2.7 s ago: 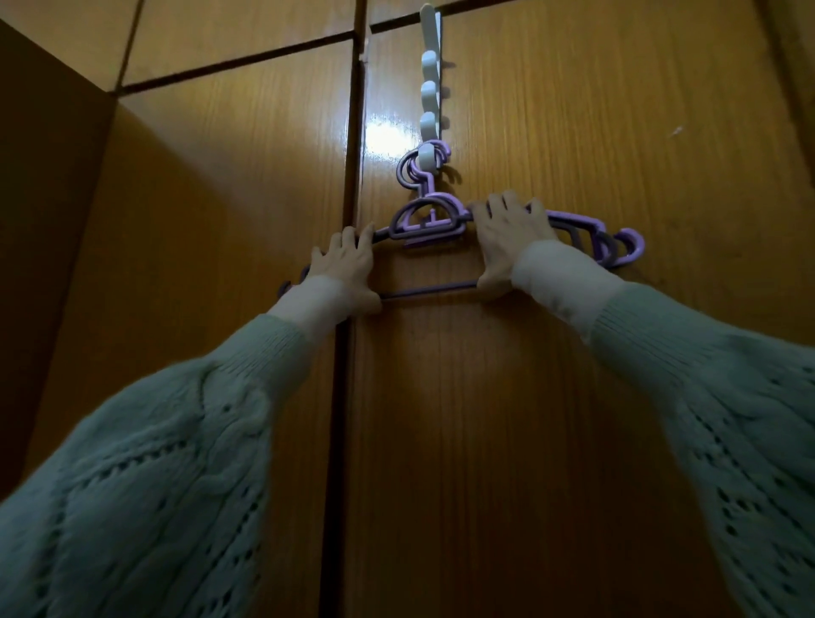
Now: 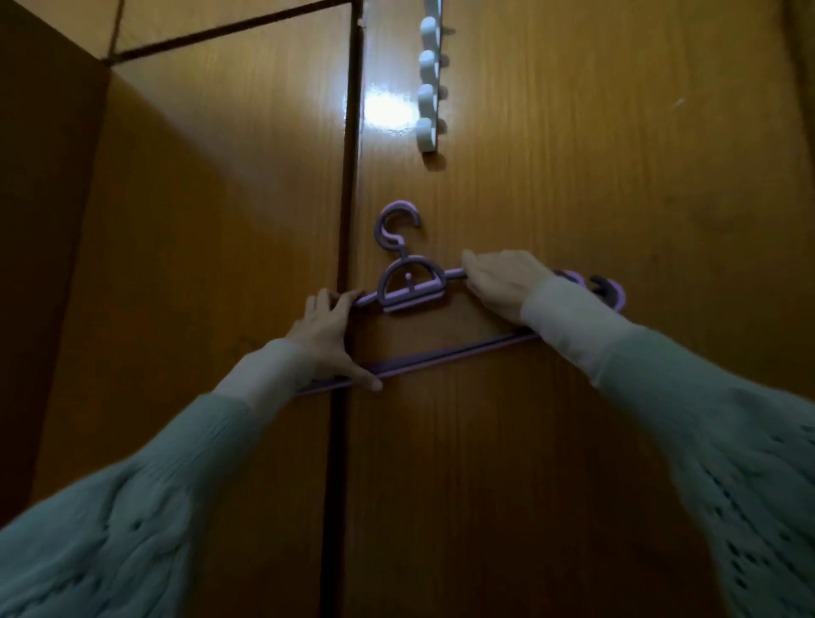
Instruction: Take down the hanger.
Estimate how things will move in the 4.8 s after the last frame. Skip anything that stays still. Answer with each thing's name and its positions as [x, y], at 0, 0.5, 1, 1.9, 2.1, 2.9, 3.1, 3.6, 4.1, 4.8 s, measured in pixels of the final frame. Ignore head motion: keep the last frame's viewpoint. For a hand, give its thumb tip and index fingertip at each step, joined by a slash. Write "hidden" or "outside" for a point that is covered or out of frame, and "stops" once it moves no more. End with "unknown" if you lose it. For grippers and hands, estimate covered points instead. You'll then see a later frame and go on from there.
dark brown plastic hanger: [420, 312] [647, 463] hidden hidden hidden hidden hidden hidden hidden hidden
pair of purple plastic hangers: [424, 312] [666, 467] hidden hidden hidden hidden hidden hidden hidden hidden
left hand: [380, 386]/[360, 288] [540, 440]/[524, 429] outside unknown
right hand: [466, 266]/[466, 256] [742, 412]/[741, 398] unknown

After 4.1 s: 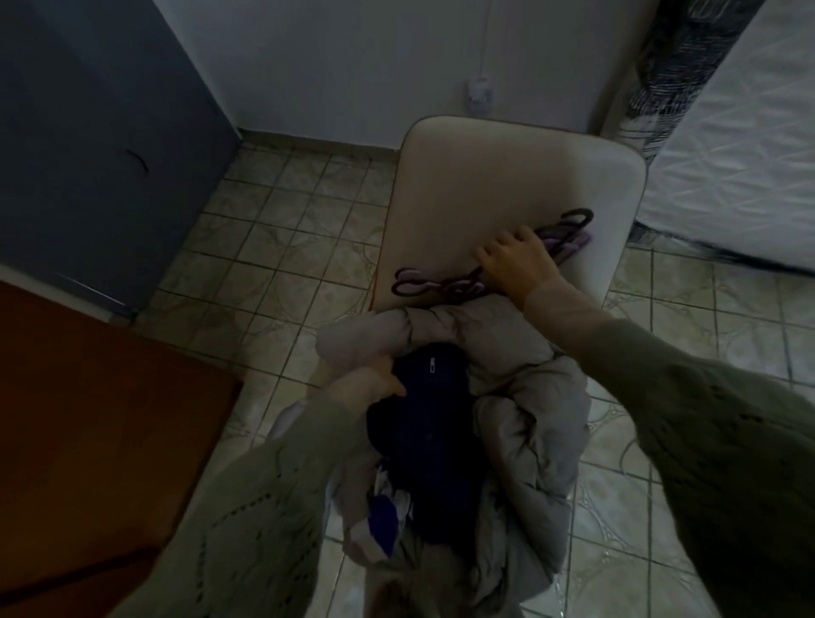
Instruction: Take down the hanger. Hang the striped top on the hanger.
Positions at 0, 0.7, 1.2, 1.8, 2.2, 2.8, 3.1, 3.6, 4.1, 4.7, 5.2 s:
dark brown plastic hanger: [490, 274] [486, 271] [496, 293] [512, 303] [532, 305] [529, 276] [521, 260] [469, 305] [408, 387] [403, 380] [335, 265]
pair of purple plastic hangers: [499, 276] [509, 283] [509, 283] [520, 278] [528, 271] [504, 268] stops
blue and white striped polo top: [382, 516] [382, 516] [382, 516] [382, 516] [382, 516] [382, 516] [382, 516] [382, 516] [373, 539] [354, 497] [304, 407]
left hand: [405, 396]/[389, 365] [394, 393]/[373, 371] [385, 392]/[373, 380] [472, 283]/[491, 281] [495, 289]/[511, 273] [465, 248]/[466, 254] [450, 224]/[440, 234] [349, 284]/[352, 282] [375, 500]/[374, 474] [342, 455]/[341, 448] [298, 280]/[305, 278]
right hand: [510, 317]/[501, 298] [517, 307]/[502, 290] [483, 291]/[480, 288] [503, 291]/[499, 286] [523, 298]/[504, 290] [533, 260]/[519, 254] [535, 237]/[526, 230] [524, 285]/[519, 266] [429, 407]/[452, 401] [414, 422]/[445, 389] [347, 315]/[374, 296]

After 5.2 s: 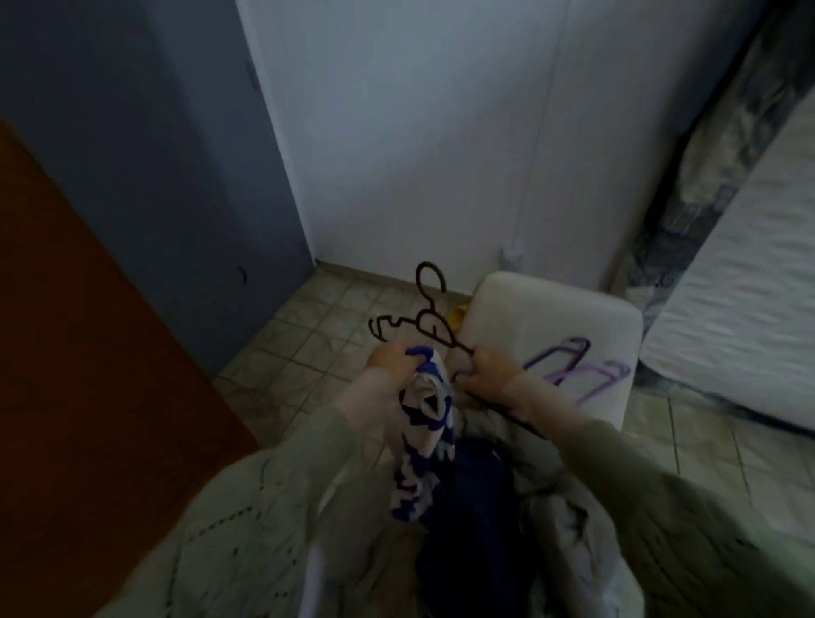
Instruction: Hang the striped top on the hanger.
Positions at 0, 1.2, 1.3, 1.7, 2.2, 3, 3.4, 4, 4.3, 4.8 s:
dark brown plastic hanger: [446, 347] [494, 124] [490, 134] [486, 108] [526, 110] [456, 84] [416, 26] outside outside outside
blue and white striped polo top: [423, 433] [461, 209] [452, 197] [442, 212] [479, 256] [361, 242] [423, 252] [461, 215] [423, 245] [350, 246]
left hand: [421, 353]/[419, 355] outside outside [326, 41]/[320, 41] [415, 197]/[407, 203] [421, 54]/[387, 87] [383, 39]/[409, 79] [419, 187]/[415, 166] [377, 88]/[380, 86] [361, 93]/[350, 110]
right hand: [451, 379]/[465, 371] [499, 149]/[508, 142] [500, 158]/[507, 157] [485, 137]/[479, 143] [502, 112]/[498, 111] [398, 107]/[437, 108] [409, 90]/[431, 78] [500, 7]/outside outside/[527, 24] outside

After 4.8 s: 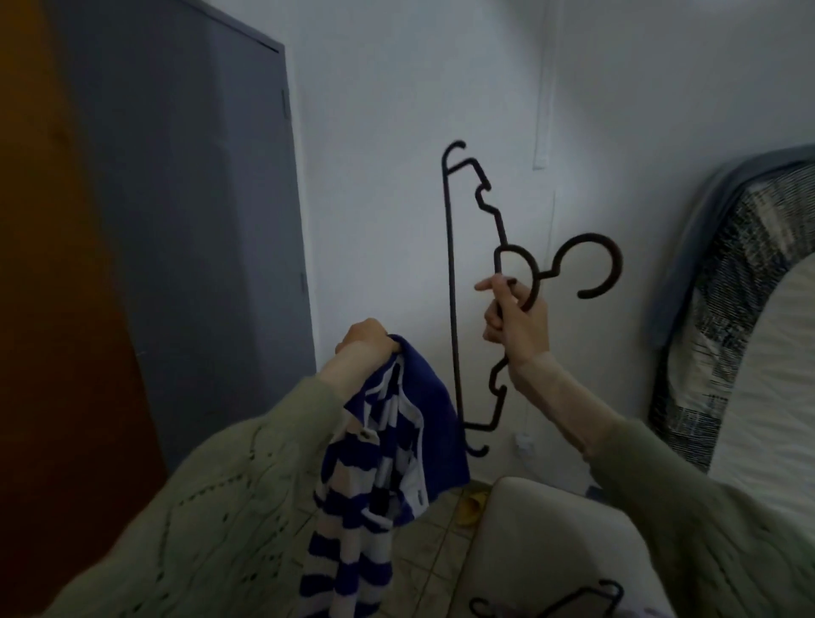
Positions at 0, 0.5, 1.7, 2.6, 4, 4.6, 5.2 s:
dark brown plastic hanger: [484, 293] [435, 313] [464, 403] [448, 408] [458, 385] [472, 365] [450, 369]
blue and white striped polo top: [379, 465] [431, 460] [464, 460] [443, 514] [471, 510] [477, 471] [434, 485]
left hand: [398, 344]/[388, 352] [422, 317]/[395, 321] [404, 309]/[403, 318] [417, 387]/[417, 372] [421, 388]/[413, 394] [445, 361]/[440, 345] [423, 351]/[419, 339]
right hand: [496, 274]/[477, 290] [462, 305]/[453, 300] [451, 406]/[451, 387] [479, 409]/[489, 382] [500, 373]/[498, 379] [523, 377]/[525, 365] [613, 417]/[601, 414]

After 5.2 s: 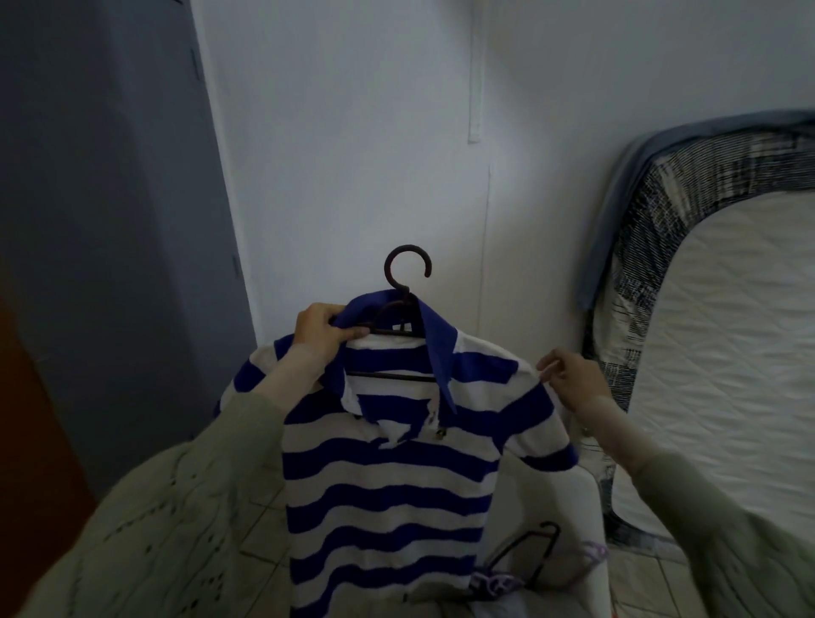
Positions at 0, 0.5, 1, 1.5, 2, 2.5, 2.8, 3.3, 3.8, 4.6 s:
dark brown plastic hanger: [397, 344] [411, 347] [452, 372] [497, 385] [499, 408] [506, 419] [510, 423] hidden hidden hidden
blue and white striped polo top: [388, 459] [405, 454] [439, 486] [497, 501] [509, 508] [505, 513] [511, 506] [507, 522] [508, 525] [509, 516]
left hand: [369, 328]/[364, 316] [382, 331]/[377, 321] [428, 351]/[417, 344] [484, 378]/[478, 376] [481, 413]/[470, 400] [484, 430]/[475, 406] [486, 422]/[477, 410] [507, 437]/[490, 433] [497, 482]/[499, 465] [502, 475]/[506, 476]
right hand: [550, 375]/[539, 374] [539, 367]/[531, 369] [487, 364]/[487, 362] [528, 378]/[528, 375] [531, 396]/[535, 401] [532, 408]/[542, 414] [536, 406]/[549, 410] [527, 442]/[526, 438] [523, 487]/[535, 489] [514, 487]/[521, 488]

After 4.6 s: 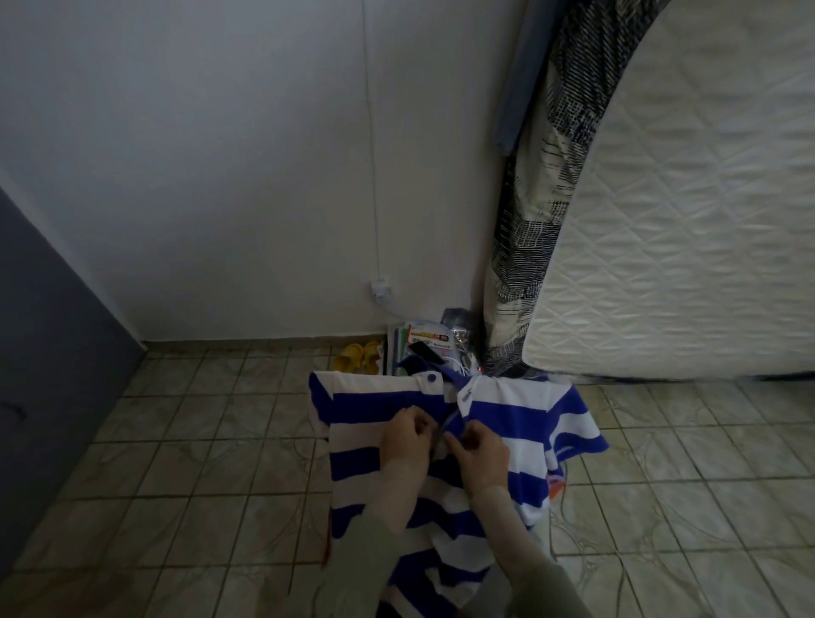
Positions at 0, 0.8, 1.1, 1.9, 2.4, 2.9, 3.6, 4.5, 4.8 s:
left hand: [427, 420]/[433, 420] [434, 431]/[439, 433] [435, 430]/[440, 430] [436, 429]/[438, 430] [437, 422]/[437, 427] [435, 436]/[433, 426] [440, 382]/[436, 378] [433, 387]/[436, 386] [432, 384]/[435, 383]
right hand: [444, 435]/[455, 442] [455, 432]/[464, 435] [444, 436]/[449, 435] [445, 435]/[445, 429] [438, 431]/[444, 429] [448, 436]/[444, 434] [454, 384]/[471, 377] [447, 388]/[450, 380] [449, 389]/[449, 383]

